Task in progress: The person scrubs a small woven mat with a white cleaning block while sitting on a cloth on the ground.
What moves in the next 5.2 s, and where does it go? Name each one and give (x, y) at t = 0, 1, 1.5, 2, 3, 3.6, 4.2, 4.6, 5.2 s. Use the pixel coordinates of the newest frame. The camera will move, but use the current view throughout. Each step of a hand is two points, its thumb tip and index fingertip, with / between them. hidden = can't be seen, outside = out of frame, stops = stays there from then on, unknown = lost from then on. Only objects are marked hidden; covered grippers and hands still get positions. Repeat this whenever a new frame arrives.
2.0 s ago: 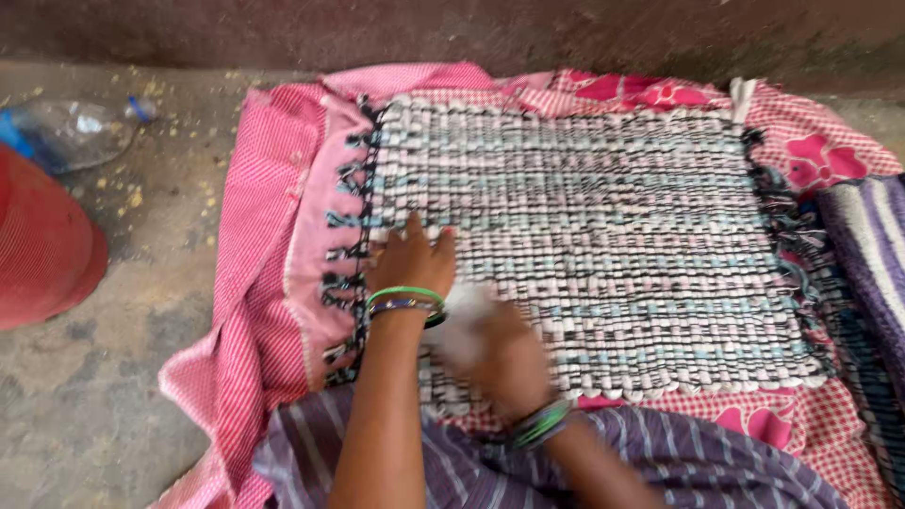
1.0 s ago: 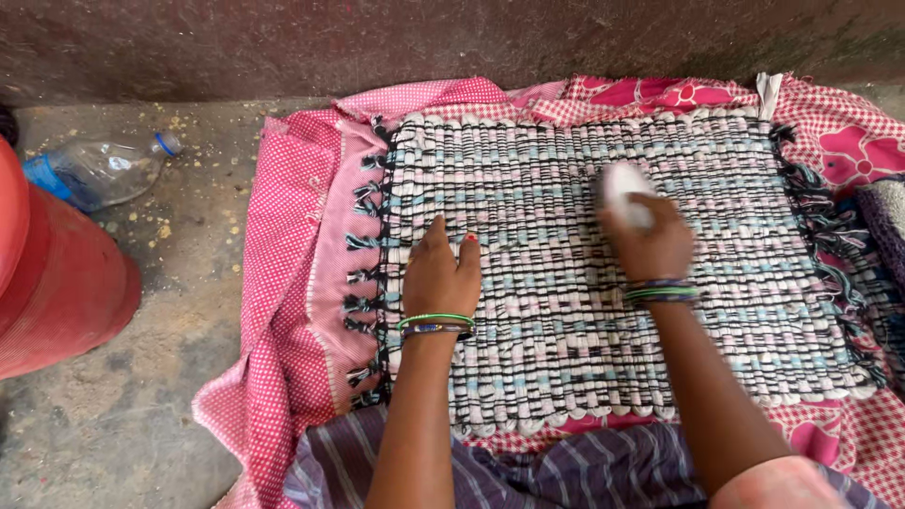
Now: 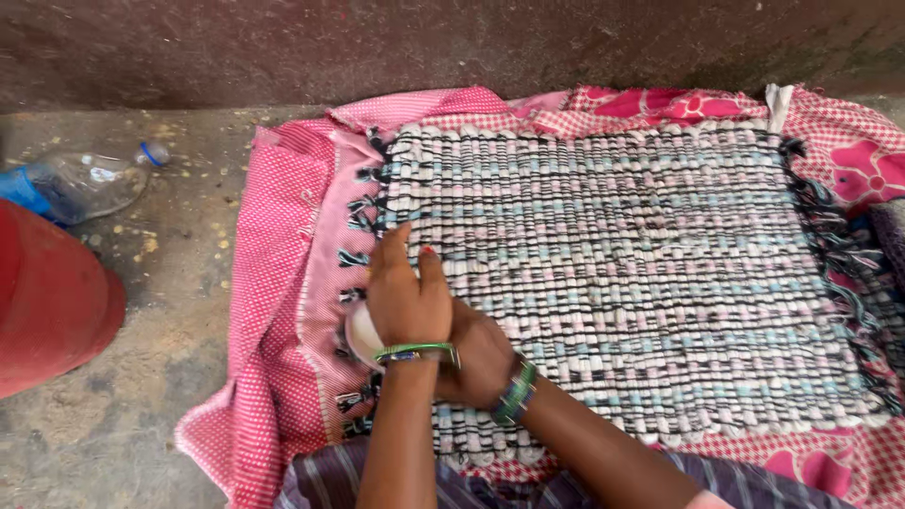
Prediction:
white oval scrub brush: (376, 335) (609, 172) (445, 202) (396, 237) (743, 333) (721, 316) (574, 296) (640, 238) (735, 217)
left hand: (425, 251)/(405, 227) (451, 250)/(415, 227) (439, 244)/(405, 225) (421, 233)/(360, 230) (476, 269)/(424, 247) (486, 274)/(435, 251) (490, 272)/(435, 247) (495, 274)/(445, 246) (498, 269)/(445, 243)
right hand: (421, 355)/(424, 318) (578, 181)/(610, 170) (445, 228)/(452, 205) (409, 252)/(415, 236) (713, 341)/(753, 335) (692, 328)/(729, 314) (569, 332)/(592, 304) (619, 249)/(642, 239) (703, 214)/(740, 211)

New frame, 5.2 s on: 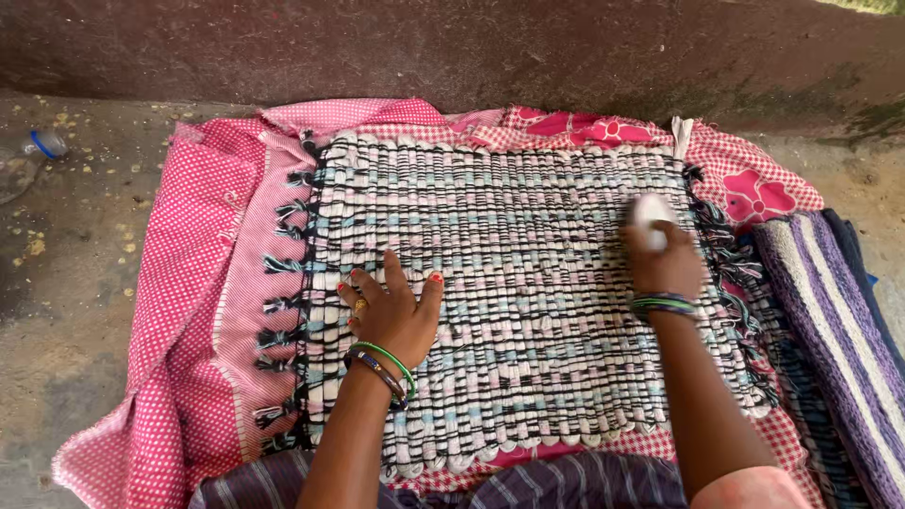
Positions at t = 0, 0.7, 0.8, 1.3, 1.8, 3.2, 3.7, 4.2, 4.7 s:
white oval scrub brush: (652, 229) (670, 211) (631, 202) (616, 181) (403, 262) (543, 274) (594, 365) (432, 437) (483, 417)
left hand: (439, 278)/(384, 251) (447, 280)/(391, 251) (447, 280)/(390, 251) (443, 276)/(384, 252) (436, 274)/(375, 250) (390, 261)/(343, 252) (388, 271)/(340, 264) (399, 275)/(346, 261) (419, 294)/(362, 263)
right hand: (625, 226)/(656, 224) (640, 212)/(663, 212) (609, 212)/(631, 209) (597, 190)/(620, 183) (428, 302)/(416, 271) (522, 287)/(549, 273) (571, 388)/(596, 365) (436, 484)/(444, 440) (480, 453)/(469, 423)

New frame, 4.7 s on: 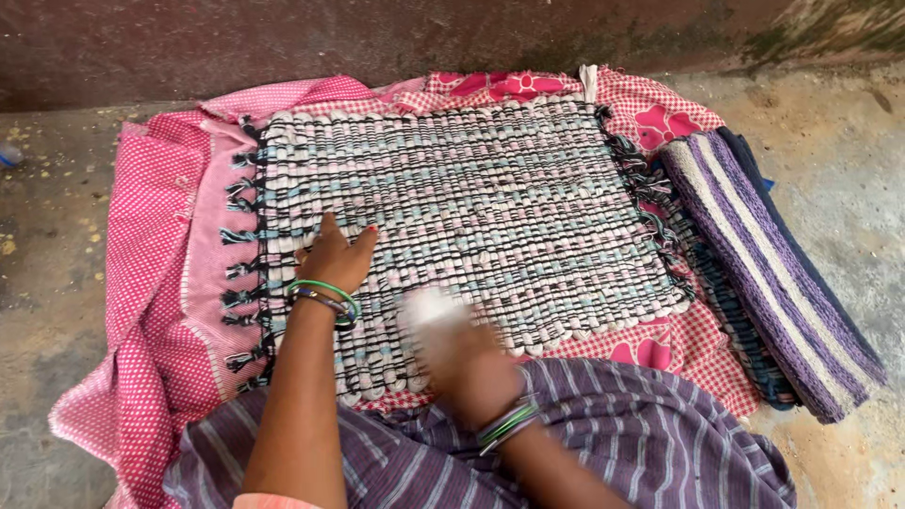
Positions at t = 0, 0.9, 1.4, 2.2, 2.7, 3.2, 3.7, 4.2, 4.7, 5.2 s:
white oval scrub brush: (438, 327) (412, 366) (570, 279) (487, 280) (437, 300) (555, 267) (653, 269) (455, 307) (516, 243) (606, 229)
left hand: (374, 233)/(323, 217) (385, 241)/(331, 218) (387, 240)/(335, 219) stops
right hand: (440, 356)/(427, 332) (428, 406)/(420, 369) (559, 296)/(564, 287) (459, 348)/(467, 290) (427, 339)/(430, 300) (541, 281)/(545, 277) (613, 273)/(625, 255) (464, 327)/(460, 302) (498, 256)/(507, 256) (574, 239)/(587, 221)

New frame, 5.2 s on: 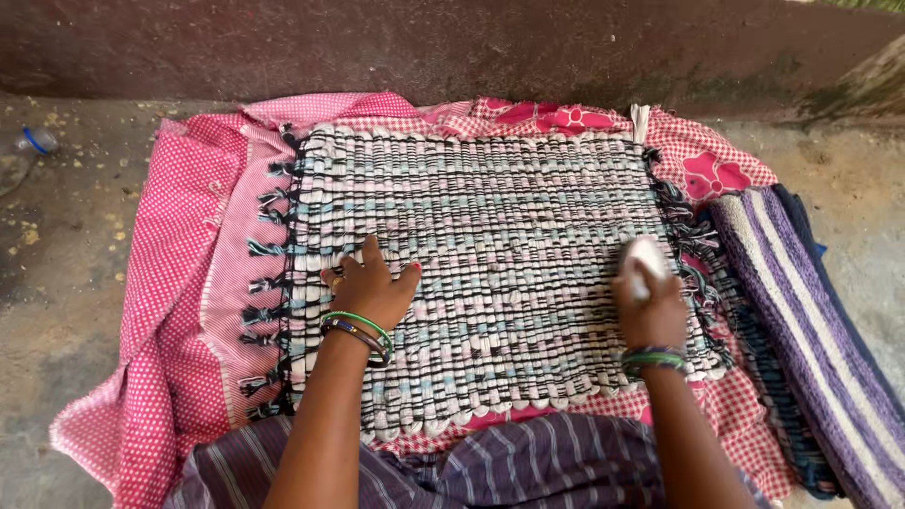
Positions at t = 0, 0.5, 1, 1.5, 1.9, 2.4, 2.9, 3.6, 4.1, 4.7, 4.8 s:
white oval scrub brush: (643, 271) (446, 313) (503, 255) (627, 216) (383, 352) (516, 206) (617, 192) (507, 188) (379, 176) (523, 228) (506, 234)
left hand: (417, 267)/(362, 239) (413, 267)/(358, 239) (415, 267)/(362, 239) (414, 261)/(365, 235) (401, 255)/(354, 240) (393, 241)/(347, 233) (369, 228)/(325, 220) (356, 220)/(316, 212) (340, 217)/(305, 209) (360, 237)/(323, 230) (367, 243)/(324, 236)
right hand: (608, 279)/(622, 261) (440, 345)/(434, 330) (485, 281)/(492, 251) (597, 223)/(614, 206) (398, 358)/(405, 335) (498, 233)/(516, 212) (590, 202)/(611, 190) (495, 210)/(492, 204) (365, 195)/(372, 188) (504, 248)/(519, 223) (481, 248)/(496, 225)

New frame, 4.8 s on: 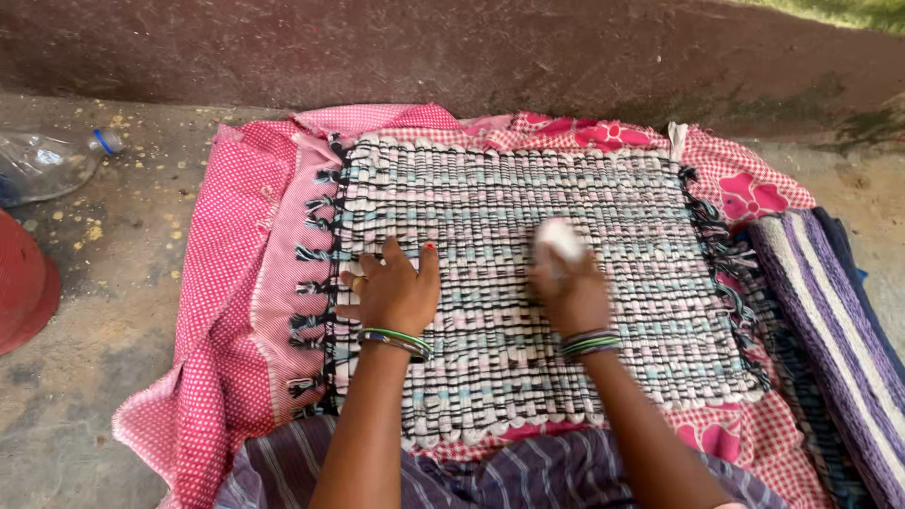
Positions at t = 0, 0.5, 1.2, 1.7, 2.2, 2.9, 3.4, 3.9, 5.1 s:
white oval scrub brush: (560, 252) (535, 304) (611, 334) (482, 383) (479, 410) (579, 364) (703, 356) (446, 404) (636, 296)
left hand: (429, 251)/(386, 241) (427, 254)/(383, 247) (428, 259)/(389, 258) (424, 259)/(385, 259) (433, 262)/(394, 257) (435, 264)/(394, 260) (434, 266)/(394, 262) (432, 263)/(391, 258) (440, 257)/(395, 250)
right hand: (534, 263)/(550, 242) (519, 335)/(525, 303) (580, 344)/(598, 318) (487, 421)/(484, 385) (475, 441)/(467, 413) (568, 384)/(565, 367) (668, 364)/(693, 348) (451, 454)/(443, 407) (610, 300)/(635, 287)

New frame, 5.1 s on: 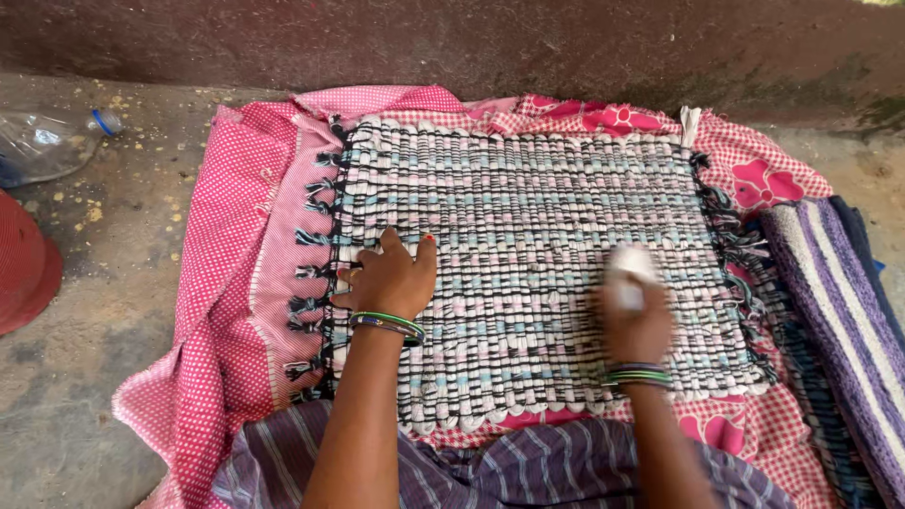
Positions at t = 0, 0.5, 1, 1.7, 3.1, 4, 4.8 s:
white oval scrub brush: (629, 280) (586, 275) (418, 361) (503, 260) (681, 225) (620, 202) (637, 191)
left hand: (429, 240)/(384, 232) (429, 238)/(385, 231) (435, 239)/(389, 231) (433, 237)/(387, 230) (422, 227)/(376, 221) (419, 222)/(370, 214) (413, 210)/(361, 204)
right hand: (603, 284)/(628, 271) (574, 308)/(584, 282) (427, 362)/(425, 339) (488, 290)/(503, 288) (646, 225)/(676, 219) (597, 205)/(622, 203) (614, 196)/(638, 190)

